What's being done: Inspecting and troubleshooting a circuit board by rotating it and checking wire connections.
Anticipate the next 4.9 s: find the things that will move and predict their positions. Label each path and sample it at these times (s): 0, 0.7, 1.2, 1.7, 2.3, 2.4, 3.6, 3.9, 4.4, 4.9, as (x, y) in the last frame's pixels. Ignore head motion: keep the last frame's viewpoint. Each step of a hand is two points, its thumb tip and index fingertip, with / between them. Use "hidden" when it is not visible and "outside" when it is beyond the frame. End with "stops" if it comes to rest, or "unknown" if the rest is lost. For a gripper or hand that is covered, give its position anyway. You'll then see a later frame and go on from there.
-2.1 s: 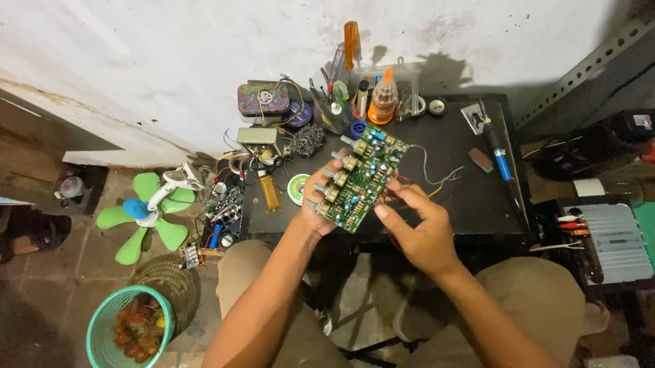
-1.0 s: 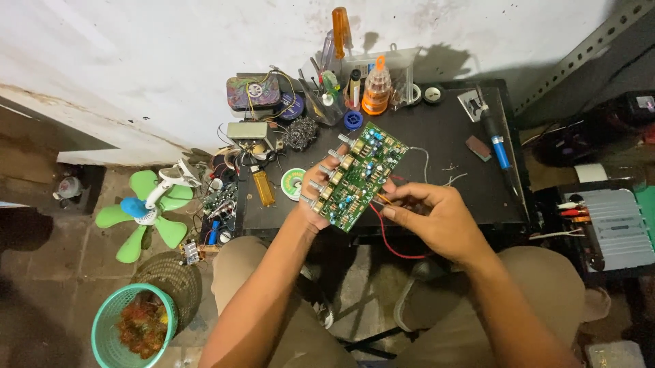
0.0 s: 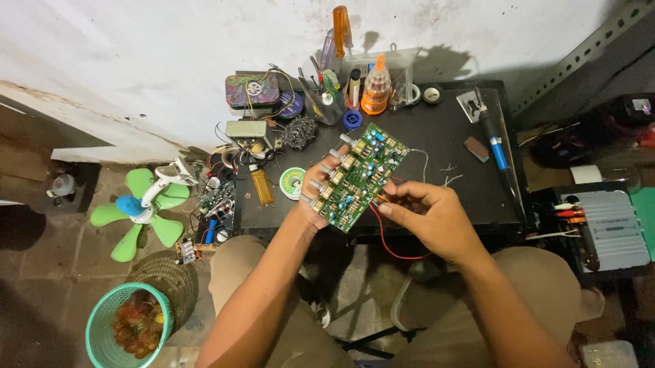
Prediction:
green circuit board with knobs and wires: (362, 177) (363, 177) (361, 177) (361, 177) (362, 177) (361, 178) (321, 160) (328, 162) (329, 160) (343, 169)
left hand: (351, 153)/(380, 154) (312, 189)/(364, 176) (334, 154)/(385, 155) (335, 152)/(383, 155) (335, 153)/(382, 157) (336, 152)/(383, 156) (317, 143)/(361, 153) (320, 143)/(365, 151) (320, 143)/(364, 153) (329, 148)/(372, 159)
right hand: (381, 209)/(385, 206) (385, 206)/(383, 202) (390, 215)/(386, 208) (398, 202)/(390, 192) (396, 214)/(387, 207) (392, 215)/(384, 203) (414, 198)/(406, 179) (418, 197)/(410, 191) (430, 206)/(424, 204) (429, 229)/(418, 197)

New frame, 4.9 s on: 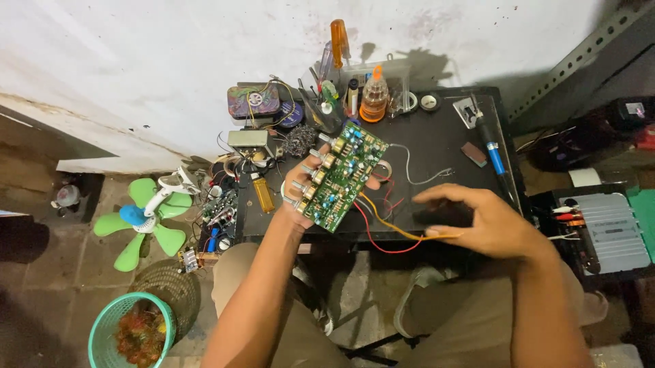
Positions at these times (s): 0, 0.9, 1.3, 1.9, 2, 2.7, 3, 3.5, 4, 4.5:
green circuit board with knobs and wires: (342, 176) (353, 188) (360, 193) (356, 189) (352, 187) (359, 195) (353, 193) (344, 197) (346, 195) (350, 195)
left hand: (327, 156)/(370, 166) (337, 168)/(380, 175) (347, 175)/(378, 172) (343, 172)/(376, 173) (340, 172)/(373, 172) (345, 174)/(380, 180) (340, 174)/(376, 181) (331, 170)/(368, 181) stops
right hand: (427, 234)/(416, 203) (457, 243)/(438, 223) (403, 211)/(404, 198) (415, 205)/(413, 201) (417, 204)/(414, 200) (421, 189)/(420, 177) (423, 194)/(419, 189) (425, 199)/(420, 193) (429, 198)/(426, 189) (430, 195)/(429, 185)

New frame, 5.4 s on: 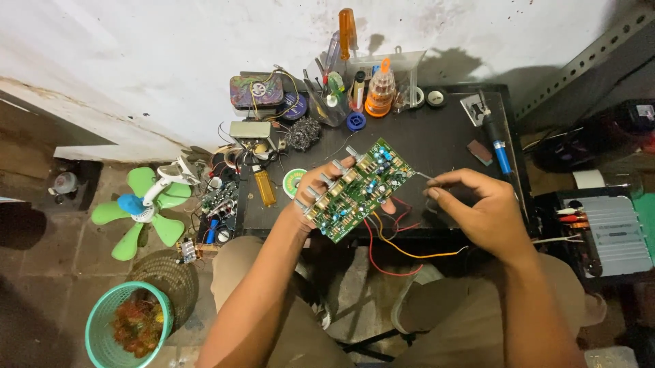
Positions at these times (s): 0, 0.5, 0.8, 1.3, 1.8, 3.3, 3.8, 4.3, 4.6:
green circuit board with knobs and wires: (359, 189) (356, 188) (357, 191) (357, 192) (356, 191) (333, 176) (332, 175) (360, 191) (366, 197)
left hand: (340, 164)/(381, 187) (333, 163)/(375, 190) (336, 163)/(379, 191) (335, 162)/(379, 194) (333, 160)/(377, 196) (316, 148)/(365, 187) (318, 146)/(364, 188) (346, 163)/(388, 204) (352, 162)/(394, 203)
right hand: (433, 192)/(431, 185) (438, 190)/(437, 182) (436, 188)/(437, 180) (439, 191)/(437, 179) (436, 192)/(431, 187) (472, 187)/(463, 180) (474, 185)/(468, 179) (437, 206)/(442, 157) (415, 228)/(407, 210)

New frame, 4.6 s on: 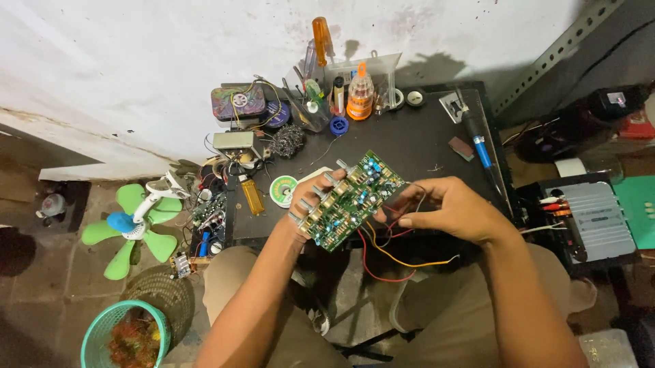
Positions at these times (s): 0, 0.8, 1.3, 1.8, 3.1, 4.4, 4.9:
green circuit board with knobs and wires: (351, 199) (335, 191) (334, 192) (333, 191) (319, 178) (369, 169) (385, 168)
left hand: (335, 167)/(379, 204) (321, 159)/(365, 195) (320, 158)/(364, 193) (320, 157)/(365, 191) (301, 154)/(354, 183) (363, 148)/(342, 129) (375, 152)/(355, 126)
right hand: (400, 227)/(392, 210) (402, 220)/(399, 214) (402, 224)/(400, 217) (402, 222)/(399, 216) (442, 172)/(431, 168) (363, 229)/(383, 165) (373, 215)/(390, 161)

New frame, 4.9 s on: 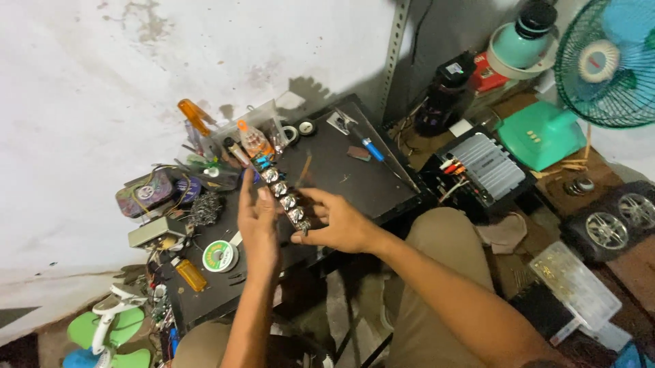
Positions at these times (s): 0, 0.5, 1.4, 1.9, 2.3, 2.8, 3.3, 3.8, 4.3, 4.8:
green circuit board with knobs and wires: (285, 198) (368, 129) (607, 100) (571, 120) (454, 166) (346, 212) (332, 195) (402, 164) (590, 101) (519, 112)
left hand: (263, 191)/(246, 174) (238, 195)/(230, 167) (263, 199)/(242, 170) (287, 204)/(257, 169) (325, 215)/(313, 177) (309, 227)/(305, 181) (284, 219)/(296, 181) (335, 234)/(350, 194) (335, 242)/(344, 199) (342, 243)/(350, 202)
right hand: (290, 243)/(291, 190) (378, 204)/(359, 152) (577, 166)/(594, 130) (545, 168)/(587, 120) (462, 213)/(469, 145) (386, 244)/(368, 187) (353, 217)/(361, 167) (427, 168)/(432, 134) (572, 92)/(619, 51) (517, 116)/(550, 86)

